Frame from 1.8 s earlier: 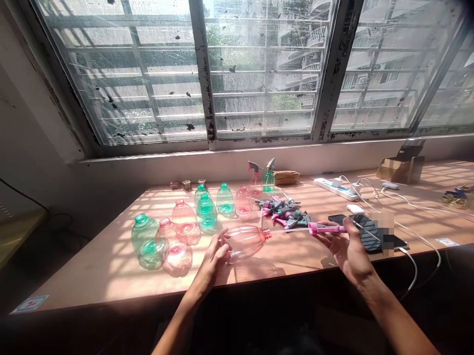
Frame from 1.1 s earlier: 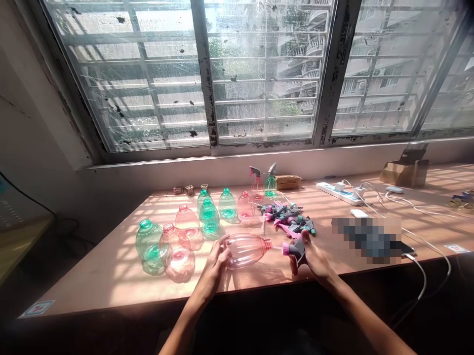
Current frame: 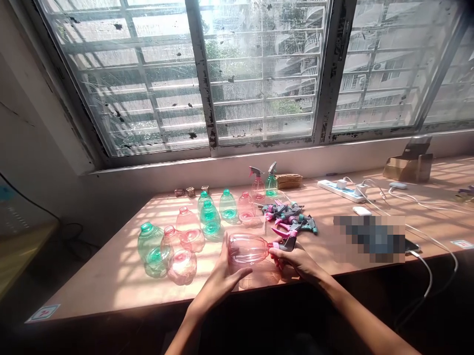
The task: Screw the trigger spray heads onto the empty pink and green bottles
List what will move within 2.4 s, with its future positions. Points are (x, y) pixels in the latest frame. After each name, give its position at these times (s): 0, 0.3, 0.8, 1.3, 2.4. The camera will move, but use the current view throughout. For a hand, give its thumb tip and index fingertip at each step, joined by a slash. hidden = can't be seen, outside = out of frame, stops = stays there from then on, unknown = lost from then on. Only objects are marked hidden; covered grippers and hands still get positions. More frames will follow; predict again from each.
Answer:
pink translucent bottle: (248, 249) (249, 246) (242, 241) stops
left hand: (247, 265)/(229, 232) (245, 261)/(233, 232) (237, 252)/(227, 231) stops
right hand: (270, 251)/(272, 249) (270, 248)/(273, 249) (264, 242)/(266, 250) stops

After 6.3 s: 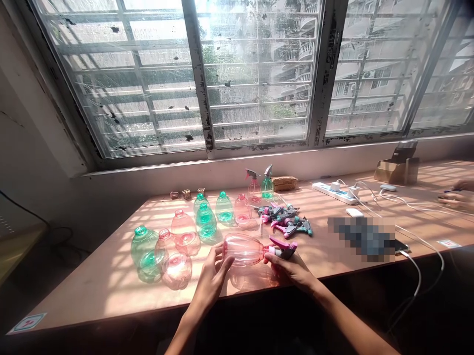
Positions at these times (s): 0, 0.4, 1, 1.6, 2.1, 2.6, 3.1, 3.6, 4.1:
left hand: (231, 256)/(231, 247) (237, 260)/(232, 246) (235, 259)/(232, 244) (233, 258)/(232, 249) (237, 262)/(233, 247) stops
right hand: (266, 253)/(267, 263) (267, 252)/(268, 262) (266, 253)/(268, 264) (267, 253)/(268, 257) (270, 249)/(270, 250) (270, 251)/(269, 253) (270, 250)/(269, 257) (269, 251)/(268, 257) (270, 250)/(269, 252)

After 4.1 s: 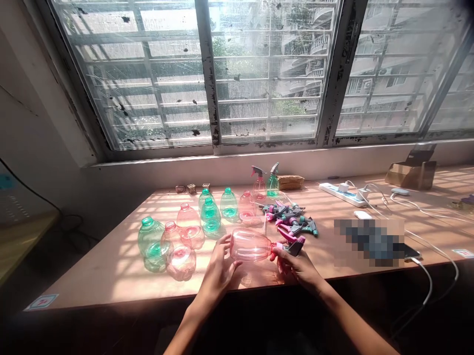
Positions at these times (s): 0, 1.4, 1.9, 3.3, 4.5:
pink and grey trigger spray head: (292, 245) (290, 248) (288, 248) (294, 247) (283, 268)
left hand: (241, 259)/(235, 242) (237, 253)/(235, 242) (241, 258)/(236, 240) (240, 256)/(239, 243) (234, 248)/(233, 251)
right hand: (275, 248)/(273, 250) (273, 253)/(272, 263) (273, 254)/(273, 262) (276, 248)/(274, 255) (270, 279)/(268, 258)

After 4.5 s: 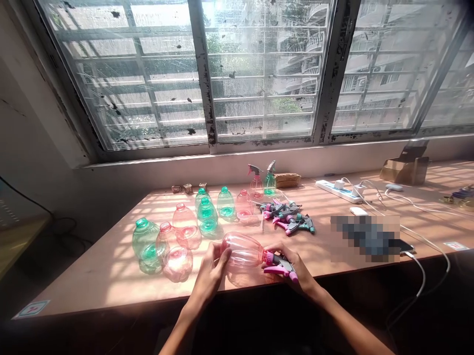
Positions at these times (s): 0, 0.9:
pink and grey trigger spray head: (280, 266) (282, 254)
left hand: (230, 248)/(230, 251) (242, 265)/(232, 236)
right hand: (267, 278)/(265, 256) (266, 263)/(269, 261)

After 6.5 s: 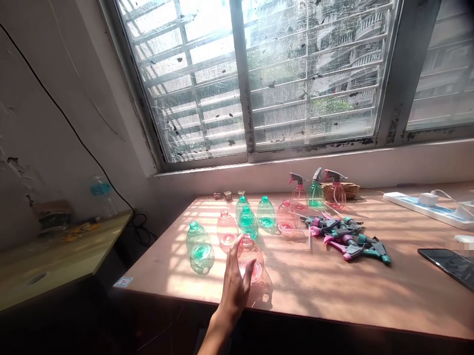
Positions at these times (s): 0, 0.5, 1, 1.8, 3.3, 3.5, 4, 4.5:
pink translucent bottle: (250, 261) (250, 260) (254, 256) hidden (287, 256) (287, 256) (291, 258) (295, 255)
pink and grey trigger spray head: (348, 248) (348, 248) (348, 248) (347, 248) (401, 268) (402, 268) (394, 267) (340, 254)

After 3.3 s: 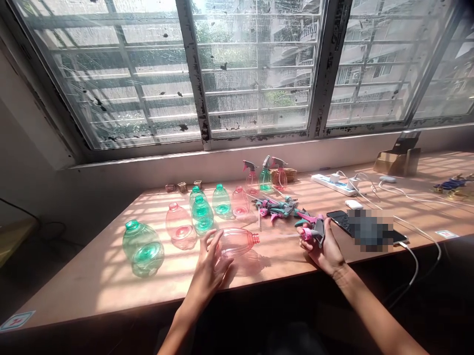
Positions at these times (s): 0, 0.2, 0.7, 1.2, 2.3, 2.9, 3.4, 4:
pink translucent bottle: (236, 242) (236, 242) (240, 243) (243, 240) (245, 241) (246, 245) stops
pink and grey trigger spray head: (314, 233) (314, 233) (310, 233) (277, 231) (280, 239) (284, 238) stops
left hand: (229, 257)/(224, 233) (228, 257)/(224, 232) (232, 258)/(228, 233) (237, 255)/(231, 227) (231, 246)/(226, 228) (241, 256)/(233, 232) unknown
right hand: (328, 215)/(309, 224) (326, 216)/(307, 227) (319, 216)/(302, 227) (271, 233)/(272, 234) (266, 248)/(271, 251) (269, 247)/(271, 244) (268, 248)/(271, 248) (269, 244)/(272, 252)

